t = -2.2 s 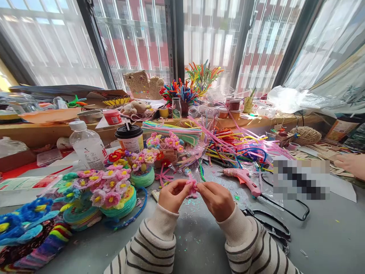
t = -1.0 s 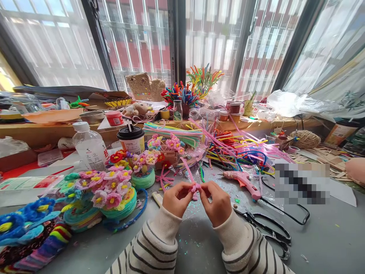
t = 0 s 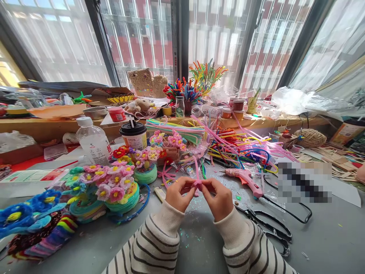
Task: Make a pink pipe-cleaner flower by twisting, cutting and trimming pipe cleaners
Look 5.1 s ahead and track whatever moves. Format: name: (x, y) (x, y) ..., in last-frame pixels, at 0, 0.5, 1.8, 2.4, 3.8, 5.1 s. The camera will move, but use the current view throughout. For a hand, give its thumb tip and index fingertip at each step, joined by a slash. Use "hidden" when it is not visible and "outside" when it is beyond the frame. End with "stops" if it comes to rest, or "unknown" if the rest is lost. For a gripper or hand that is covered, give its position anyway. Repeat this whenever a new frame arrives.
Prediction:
pink pipe-cleaner flower: (198, 181) (201, 181) (188, 177) (186, 176) (190, 186) (190, 193)
small metal scissors: hidden hidden hidden (201, 171) (196, 189) (196, 193)
left hand: (198, 187)/(198, 183) (198, 187)/(199, 184) (191, 183)/(191, 181) (189, 181)/(184, 177) (191, 180)/(189, 185) (193, 183)/(190, 191)
right hand: (202, 185)/(199, 184) (209, 178)/(203, 180) (200, 182)/(202, 179) (200, 178)/(202, 181) (199, 192)/(190, 205) (192, 197)/(196, 213)

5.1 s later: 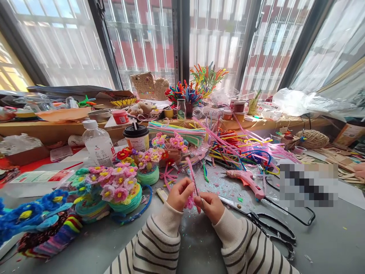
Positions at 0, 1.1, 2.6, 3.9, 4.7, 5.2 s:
pink pipe-cleaner flower: (192, 194) (191, 193) (192, 199) (194, 204) (193, 207) (193, 211)

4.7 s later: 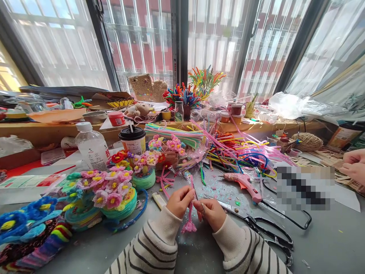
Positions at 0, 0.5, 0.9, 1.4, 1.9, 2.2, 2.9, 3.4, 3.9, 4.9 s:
pink pipe-cleaner flower: (190, 212) (190, 216) (190, 217) (190, 219) (191, 219) (191, 221) (189, 224) (188, 223) (192, 217) (194, 208)
small metal scissors: (198, 200) (198, 200) (198, 198) (199, 198) (200, 197) (201, 197) (200, 200) (200, 199) (203, 195) (200, 198)
left hand: (195, 191)/(191, 201) (195, 192)/(190, 201) (195, 194)/(190, 203) (197, 195)/(191, 205) (197, 196)/(191, 206) (199, 198)/(194, 208) (199, 200)/(194, 210) (197, 199)/(191, 208) (196, 195)/(193, 205) (187, 175)/(186, 176)
right hand: (195, 202)/(200, 222) (194, 201)/(199, 222) (195, 200)/(198, 220) (198, 197)/(200, 218) (198, 197)/(200, 217) (200, 194)/(200, 216) (203, 192)/(202, 214) (199, 194)/(202, 214) (202, 192)/(205, 212) (191, 207)/(195, 211)

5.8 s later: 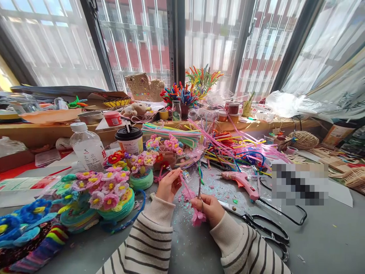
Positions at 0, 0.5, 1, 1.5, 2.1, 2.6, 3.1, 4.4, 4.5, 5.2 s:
pink pipe-cleaner flower: (193, 203) (195, 203) (191, 194) (190, 196) (199, 195) (197, 198) (203, 191) (195, 192) (195, 197) (191, 192)
small metal scissors: (200, 194) (200, 194) (224, 180) (199, 196) (208, 186) (209, 185) (209, 186) (197, 196) (197, 194) (195, 197)
left hand: (181, 171)/(181, 171) (180, 171)/(179, 172) (191, 181)/(191, 181) (194, 183)/(193, 183) (200, 191)/(197, 192) (198, 186)/(200, 195) (204, 197)/(202, 196) (194, 187)/(192, 192) stops
right hand: (192, 201)/(193, 207) (193, 199)/(194, 206) (219, 179)/(210, 189) (191, 201)/(194, 208) (200, 190)/(201, 194) (201, 189)/(202, 193) (202, 187)/(203, 190) (191, 202)/(199, 215) (194, 202)/(197, 217) (190, 202)/(197, 218)

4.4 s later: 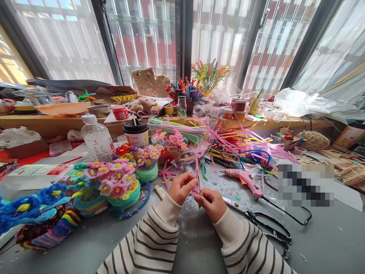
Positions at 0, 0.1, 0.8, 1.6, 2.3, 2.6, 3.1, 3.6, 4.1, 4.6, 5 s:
pink pipe-cleaner flower: (198, 185) (198, 190) (194, 186) (194, 189) (195, 193) (195, 192) (193, 194) stops

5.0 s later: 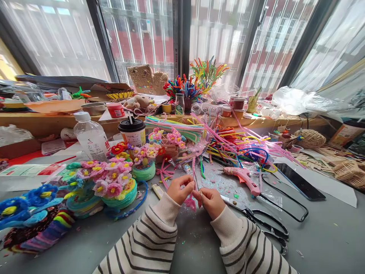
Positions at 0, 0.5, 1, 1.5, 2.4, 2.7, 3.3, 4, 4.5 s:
pink pipe-cleaner flower: (191, 195) (191, 197) (190, 195) (190, 197) (191, 202) (190, 202) (193, 200) (190, 205) (191, 207)

